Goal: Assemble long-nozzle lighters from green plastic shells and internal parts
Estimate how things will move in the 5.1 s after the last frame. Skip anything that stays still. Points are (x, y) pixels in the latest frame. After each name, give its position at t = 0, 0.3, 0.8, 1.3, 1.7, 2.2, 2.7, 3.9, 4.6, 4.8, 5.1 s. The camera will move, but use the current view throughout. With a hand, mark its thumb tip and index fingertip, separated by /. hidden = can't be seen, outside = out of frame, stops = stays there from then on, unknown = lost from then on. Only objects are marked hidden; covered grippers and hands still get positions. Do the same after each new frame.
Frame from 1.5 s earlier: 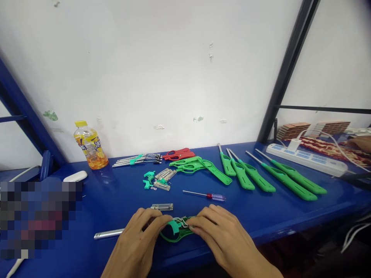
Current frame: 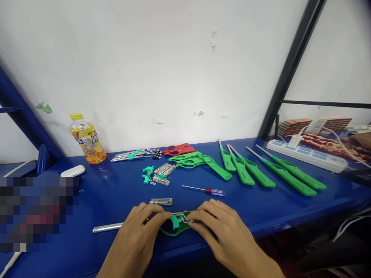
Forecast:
left hand: (156, 215)/(174, 214) (155, 215)/(175, 215) (156, 215)/(174, 218) (156, 217)/(174, 216) (161, 223)/(178, 216) (168, 224)/(177, 217) (171, 224)/(177, 217) (172, 224)/(178, 218) stops
right hand: (193, 221)/(187, 224) (193, 220)/(187, 223) (193, 219)/(188, 223) (190, 224)/(186, 225) (191, 222)/(187, 226) (194, 222)/(185, 224) (192, 221)/(186, 223) (194, 225)/(186, 223) (194, 228)/(188, 226) stops

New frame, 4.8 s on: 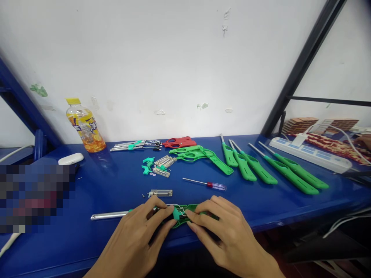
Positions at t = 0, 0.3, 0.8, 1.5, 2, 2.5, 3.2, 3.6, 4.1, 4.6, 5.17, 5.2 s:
left hand: (170, 217)/(177, 212) (170, 217)/(177, 213) (170, 217)/(178, 212) (169, 216)/(178, 211) (168, 217)/(176, 210) (168, 215)/(178, 208) (167, 218)/(177, 210) (166, 218)/(179, 207) (167, 219)/(177, 205) (167, 219)/(179, 205) (134, 187)/(148, 184) (132, 188)/(148, 186)
right hand: (194, 221)/(188, 221) (193, 221)/(188, 222) (190, 224)/(187, 221) (191, 222)/(186, 219) (191, 222)/(185, 218) (192, 221)/(185, 218) (193, 220)/(186, 218) (194, 218)/(185, 217) (194, 218)/(186, 218) (194, 217)/(186, 217) (163, 197)/(162, 193) (161, 197)/(161, 192)

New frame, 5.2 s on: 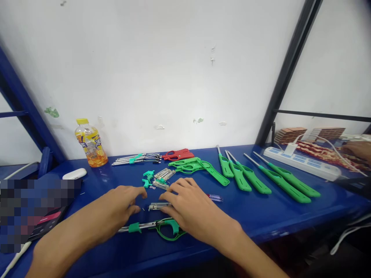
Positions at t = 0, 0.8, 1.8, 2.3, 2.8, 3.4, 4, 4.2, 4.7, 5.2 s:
clear plastic gas reservoir: (161, 206) (180, 184) (175, 191) (174, 192) (173, 188) (174, 185) stops
left hand: (134, 202)/(149, 199) (144, 199)/(157, 191) (149, 201)/(150, 200) (151, 206)/(148, 201) (155, 186)/(159, 192) (157, 179)/(169, 178) (158, 175)/(168, 176) (160, 173)/(164, 177) (162, 175)/(164, 181) (162, 174)/(163, 176)
right hand: (162, 209)/(162, 205) (182, 184)/(181, 184) (176, 191)/(174, 193) (176, 192)/(174, 193) (177, 188)/(172, 187) (176, 187)/(170, 186) (175, 187)/(171, 184) stops

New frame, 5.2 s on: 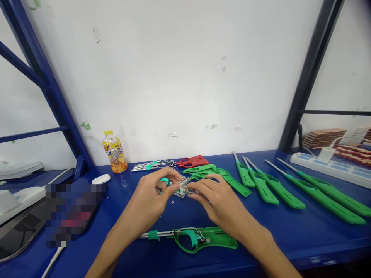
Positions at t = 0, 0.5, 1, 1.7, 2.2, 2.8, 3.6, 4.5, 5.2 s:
clear plastic gas reservoir: (192, 192) (192, 191) (192, 191) (193, 194) (194, 196) (192, 200) (193, 196) (214, 201) (201, 217)
left hand: (179, 181)/(180, 183) (181, 182)/(179, 183) (181, 181)/(178, 182) (184, 187)/(182, 193) (178, 195)/(186, 204) (174, 206)/(180, 213) (182, 194)/(182, 196) (180, 237)/(190, 222) (180, 237)/(192, 232)
right hand: (192, 193)/(186, 190) (192, 193)/(185, 189) (192, 193)/(185, 189) (196, 194)/(186, 193) (215, 201)/(193, 202) (214, 203)/(195, 204) (204, 195)/(193, 198) (209, 221)/(216, 215) (206, 230)/(208, 230)

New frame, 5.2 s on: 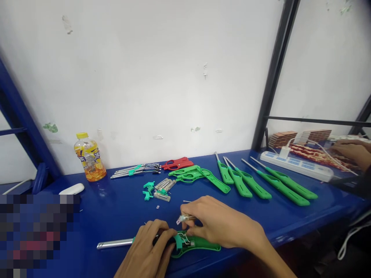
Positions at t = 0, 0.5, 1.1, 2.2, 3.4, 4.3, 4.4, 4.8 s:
clear plastic gas reservoir: (186, 219) (192, 243) (192, 249) (190, 226) (190, 226) (189, 230) (188, 230) (186, 232)
left hand: (165, 243)/(178, 235) (166, 240)/(178, 236) (164, 240)/(176, 235) (165, 241)/(177, 236) (164, 242)/(177, 240) (160, 238)/(171, 233) (154, 237)/(162, 232) (154, 240)/(164, 237)
right hand: (192, 232)/(193, 231) (198, 227)/(196, 243) (187, 222)/(188, 238) (194, 225)/(184, 234) (180, 230)/(173, 231) (186, 234)/(179, 239) (186, 235)/(180, 240) (183, 236)/(175, 237)

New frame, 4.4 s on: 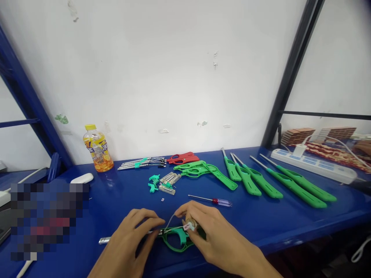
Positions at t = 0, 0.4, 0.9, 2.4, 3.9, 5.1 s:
left hand: (159, 228)/(167, 224) (158, 230)/(168, 228) (160, 230)/(167, 238) (157, 228)/(164, 240) (176, 221)/(184, 224) (178, 225)/(189, 222)
right hand: (190, 229)/(184, 233) (187, 229)/(179, 230) (190, 228)/(182, 232) (191, 229)/(182, 234) (193, 211)/(197, 228) (193, 209)/(204, 236)

